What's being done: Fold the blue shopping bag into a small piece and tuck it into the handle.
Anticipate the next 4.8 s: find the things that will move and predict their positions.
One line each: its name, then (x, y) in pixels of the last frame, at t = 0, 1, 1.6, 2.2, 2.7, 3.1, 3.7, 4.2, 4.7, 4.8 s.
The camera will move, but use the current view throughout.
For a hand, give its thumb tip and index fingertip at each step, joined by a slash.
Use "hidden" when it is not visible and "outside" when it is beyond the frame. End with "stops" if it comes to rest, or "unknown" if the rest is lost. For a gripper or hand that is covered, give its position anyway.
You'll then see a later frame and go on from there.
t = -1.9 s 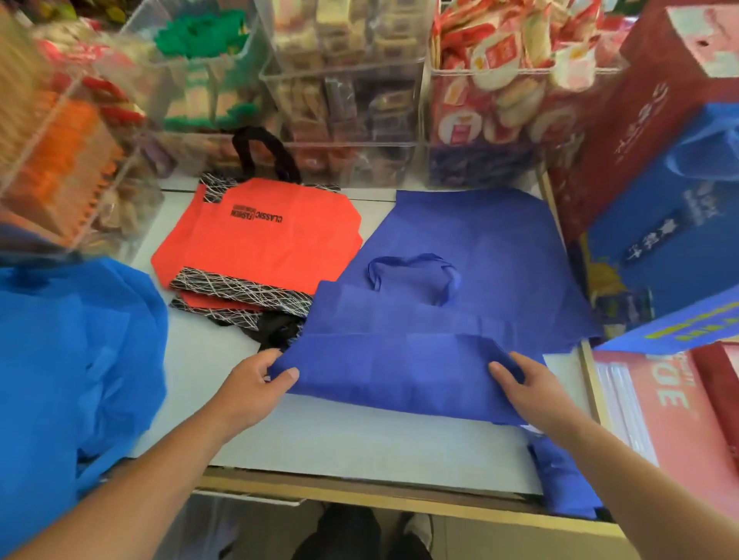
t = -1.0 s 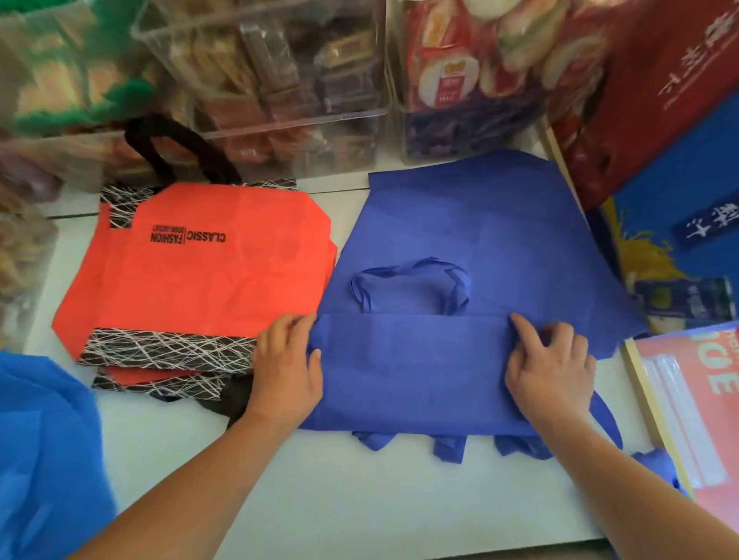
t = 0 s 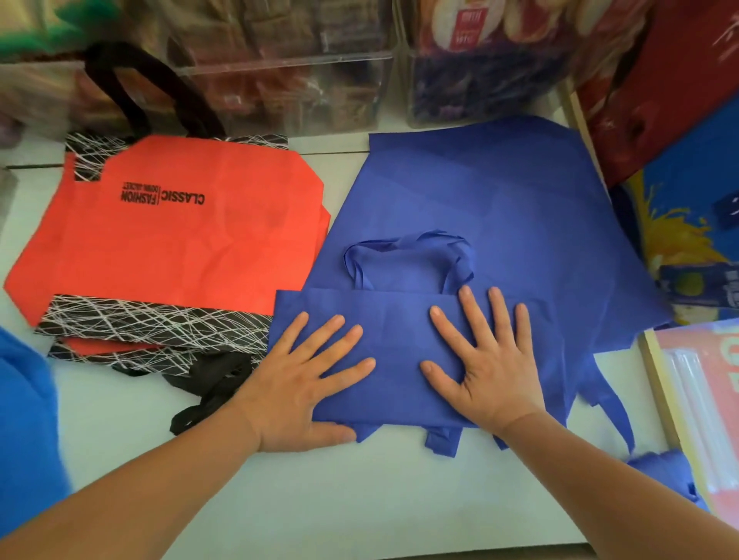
dark blue shopping bag: (404, 358) (413, 331) (421, 322) (423, 319) (398, 321) (395, 321) (373, 314) (406, 349) (389, 297) (385, 298)
left hand: (352, 426)/(368, 358) (323, 310)/(304, 321) (328, 307)/(352, 284) (371, 329)/(376, 280) (346, 320)/(363, 289) (329, 312)/(341, 284) (322, 365)/(318, 352) (369, 389)/(370, 398) (369, 322)/(360, 312) (366, 322)/(356, 299)
right hand: (428, 360)/(438, 309) (501, 352)/(514, 356) (501, 295)/(495, 292) (501, 312)/(485, 292) (428, 314)/(420, 276) (438, 303)/(440, 269) (424, 354)/(387, 323) (406, 398)/(388, 383) (385, 273)/(405, 244) (377, 267)/(392, 228)

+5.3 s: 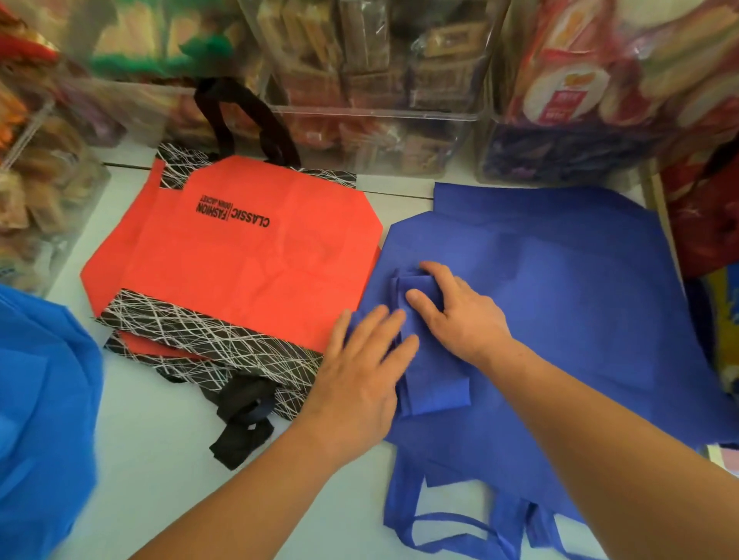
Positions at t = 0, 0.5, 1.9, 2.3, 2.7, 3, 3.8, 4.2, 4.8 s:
dark blue shopping bag: (430, 352) (434, 352) (427, 333) (430, 317) (427, 304) (427, 311) (460, 373) outside hidden
left hand: (390, 380)/(403, 338) (428, 370)/(413, 318) (424, 372)/(419, 343) (428, 295)/(416, 300) (424, 279)/(411, 264) (409, 281)/(404, 264) (429, 352)/(425, 292) outside unknown
right hand: (415, 290)/(421, 268) (424, 273)/(424, 283) (441, 312)/(424, 276) (441, 280)/(426, 269) (441, 278)/(436, 272) (435, 280)/(440, 273) (459, 334)/(454, 317) outside unknown

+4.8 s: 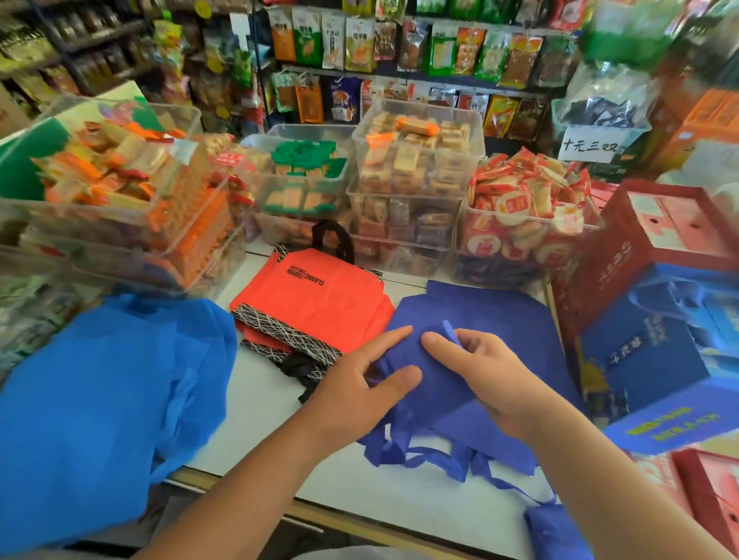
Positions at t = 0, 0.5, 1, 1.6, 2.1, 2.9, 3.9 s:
dark blue shopping bag: (430, 375) (429, 343) (428, 328) (456, 320) (435, 351) (439, 349) (404, 381)
left hand: (415, 372)/(410, 328) (333, 372)/(340, 363) (384, 371)/(377, 324) (352, 366)/(363, 364) (336, 300)/(337, 322) (348, 337)/(347, 326) (369, 359)/(414, 320)
right hand: (418, 341)/(423, 361) (446, 311)/(437, 331) (431, 292)/(436, 317) (460, 286)/(480, 324) (443, 323)/(446, 356) (451, 334)/(457, 332) (408, 373)/(421, 375)

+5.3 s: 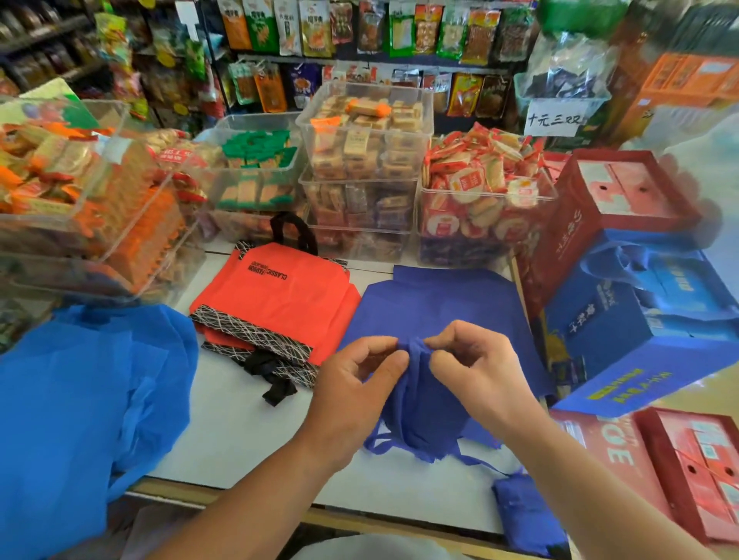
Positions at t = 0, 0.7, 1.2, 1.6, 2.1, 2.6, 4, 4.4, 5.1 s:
dark blue shopping bag: (425, 395) (432, 410) (419, 382) (426, 397) (432, 399) (459, 423) (481, 474) (474, 486) (476, 503)
left hand: (400, 356)/(403, 344) (421, 369)/(424, 345) (399, 349)/(391, 328) (412, 366)/(417, 347) (430, 378)/(422, 351) (447, 400)/(443, 386) (472, 437)/(477, 431) (472, 469)/(468, 458) (471, 493)/(460, 461)
right hand: (429, 356)/(432, 363) (440, 314)/(448, 348) (429, 348)/(426, 352) (432, 352)/(428, 351) (433, 364)/(424, 341) (461, 404)/(460, 401) (486, 451)/(479, 442) (483, 462)/(488, 457) (517, 503)/(526, 480)

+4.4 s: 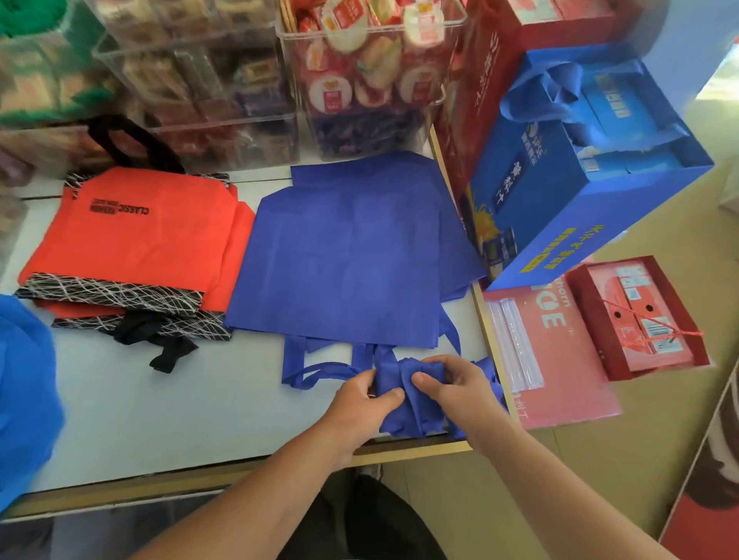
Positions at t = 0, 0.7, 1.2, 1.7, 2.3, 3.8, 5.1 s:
dark blue shopping bag: (410, 396) (417, 409) (427, 417) stops
dark blue shopping bag: (341, 263) (341, 263) (341, 263) (333, 257) (203, 233) (244, 276) (321, 337)
left hand: (402, 383)/(399, 371) (409, 401)/(396, 371) (334, 355)/(336, 351) (248, 303)/(238, 295) (126, 320)/(143, 334) (275, 347)/(287, 361) (273, 351)/(269, 319)
right hand: (414, 372)/(419, 365) (457, 398)/(465, 372) (422, 341)/(422, 324) (404, 312)/(418, 299) (333, 212)/(322, 194) (286, 384)/(280, 343) (395, 306)/(397, 309)

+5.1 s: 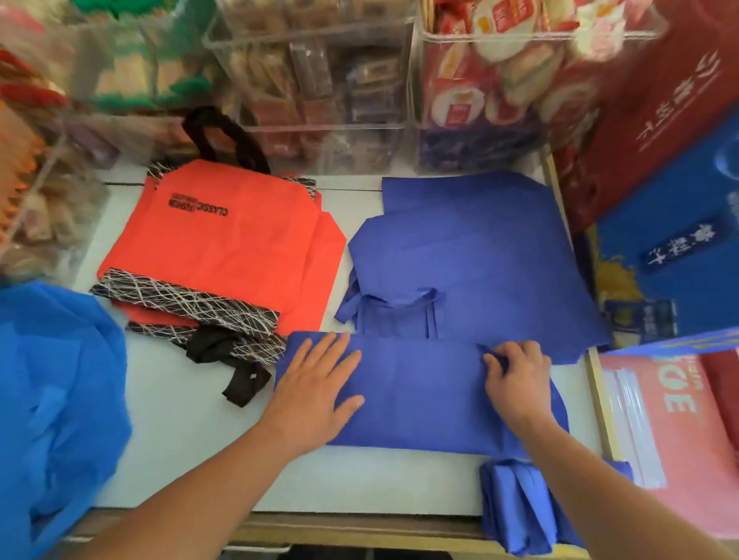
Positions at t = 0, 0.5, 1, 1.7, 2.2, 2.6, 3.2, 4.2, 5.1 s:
dark blue shopping bag: (410, 390) (410, 372) (405, 372) (404, 361) (407, 338) (408, 335) (393, 335) (397, 380) (415, 342)
left hand: (355, 399)/(351, 357) (377, 392)/(369, 345) (376, 423)/(378, 368) (365, 396)/(369, 373) (341, 327)/(325, 326) (371, 350)/(355, 309) (367, 348)/(364, 304) (351, 380)/(354, 415) (405, 355)/(396, 328)
right hand: (491, 361)/(493, 364) (445, 365)/(452, 329) (442, 373)/(444, 334) (431, 411)/(421, 374) (466, 307)/(481, 310) (461, 315)/(447, 294) (415, 327)/(425, 286) (390, 415)/(383, 375) (414, 299)/(424, 279)

